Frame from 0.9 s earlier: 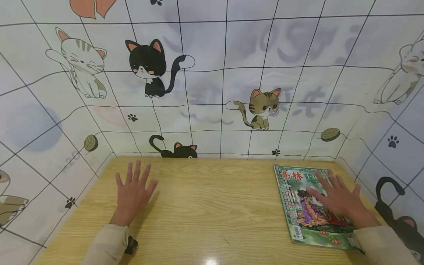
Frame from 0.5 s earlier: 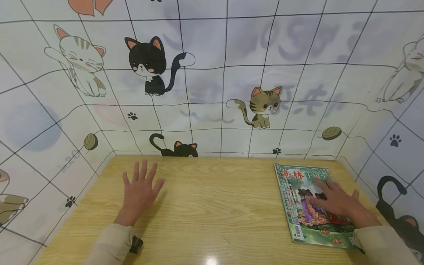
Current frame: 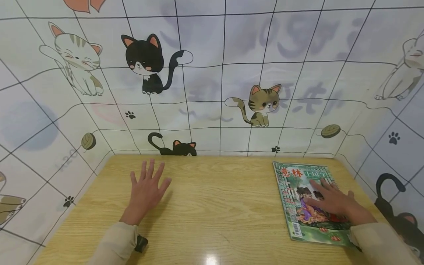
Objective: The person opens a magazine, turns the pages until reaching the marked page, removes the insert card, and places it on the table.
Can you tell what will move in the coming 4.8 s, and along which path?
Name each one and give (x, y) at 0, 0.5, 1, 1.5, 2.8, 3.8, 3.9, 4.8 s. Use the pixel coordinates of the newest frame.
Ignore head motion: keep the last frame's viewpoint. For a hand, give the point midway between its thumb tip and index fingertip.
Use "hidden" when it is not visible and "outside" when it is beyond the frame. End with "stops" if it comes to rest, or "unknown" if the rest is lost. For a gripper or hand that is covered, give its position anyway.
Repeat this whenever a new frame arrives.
green illustrated magazine: (313, 201) (304, 199) (288, 198) (278, 197) (253, 197) (246, 197) (244, 197) (234, 196)
left hand: (169, 172) (176, 171) (186, 174) (201, 177) (234, 193) (230, 202) (228, 202) (216, 200)
right hand: (312, 189) (303, 189) (288, 189) (277, 188) (252, 186) (249, 187) (251, 188) (260, 210)

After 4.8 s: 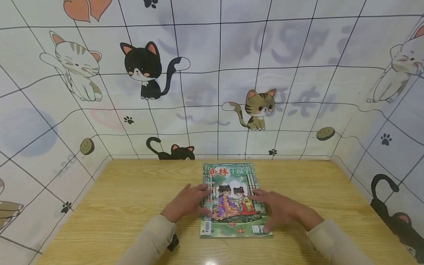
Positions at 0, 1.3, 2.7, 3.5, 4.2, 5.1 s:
green illustrated magazine: (232, 199) (231, 198) (232, 198) (232, 197) (231, 197) (212, 195)
left hand: (215, 203) (215, 202) (233, 223) (231, 208) (218, 209) (211, 207)
right hand: (258, 212) (257, 214) (257, 211) (270, 191) (258, 216) (259, 219)

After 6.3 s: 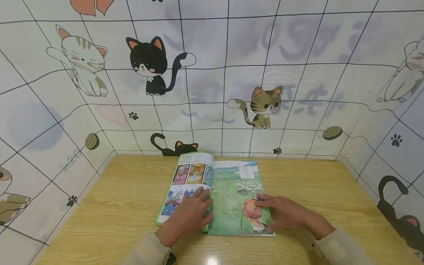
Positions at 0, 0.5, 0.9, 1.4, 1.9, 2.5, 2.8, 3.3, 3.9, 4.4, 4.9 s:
left hand: (215, 208) (221, 218) (221, 219) (219, 216) (222, 210) (225, 215) (218, 216) (215, 222) (215, 217) stops
right hand: (262, 217) (260, 213) (260, 212) (260, 203) (268, 189) (266, 213) (265, 219) stops

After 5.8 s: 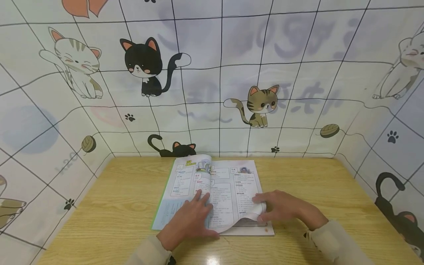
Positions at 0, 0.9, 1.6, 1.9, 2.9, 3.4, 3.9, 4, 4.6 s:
left hand: (217, 223) (222, 210) (219, 216) (216, 219) (213, 216) stops
right hand: (258, 210) (263, 192) (263, 197) (262, 214) stops

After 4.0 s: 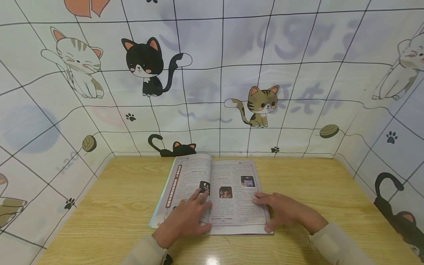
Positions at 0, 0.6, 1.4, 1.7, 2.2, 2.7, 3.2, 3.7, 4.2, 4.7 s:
left hand: (213, 214) (213, 213) (217, 220) (216, 219) (218, 213) (228, 215) (227, 217) (222, 213) (217, 223) (215, 218)
right hand: (261, 217) (259, 215) (256, 209) (256, 208) (261, 200) (262, 191) (265, 188) (259, 215) stops

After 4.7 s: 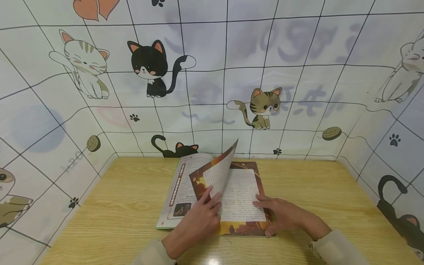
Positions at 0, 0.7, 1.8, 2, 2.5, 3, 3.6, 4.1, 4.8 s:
left hand: (217, 218) (214, 217) (215, 215) (214, 215) (221, 220) (220, 220) (219, 216) (229, 211) (220, 216)
right hand: (262, 219) (262, 218) (261, 217) (260, 216) (258, 211) (257, 206) (264, 190) (266, 197) (263, 220)

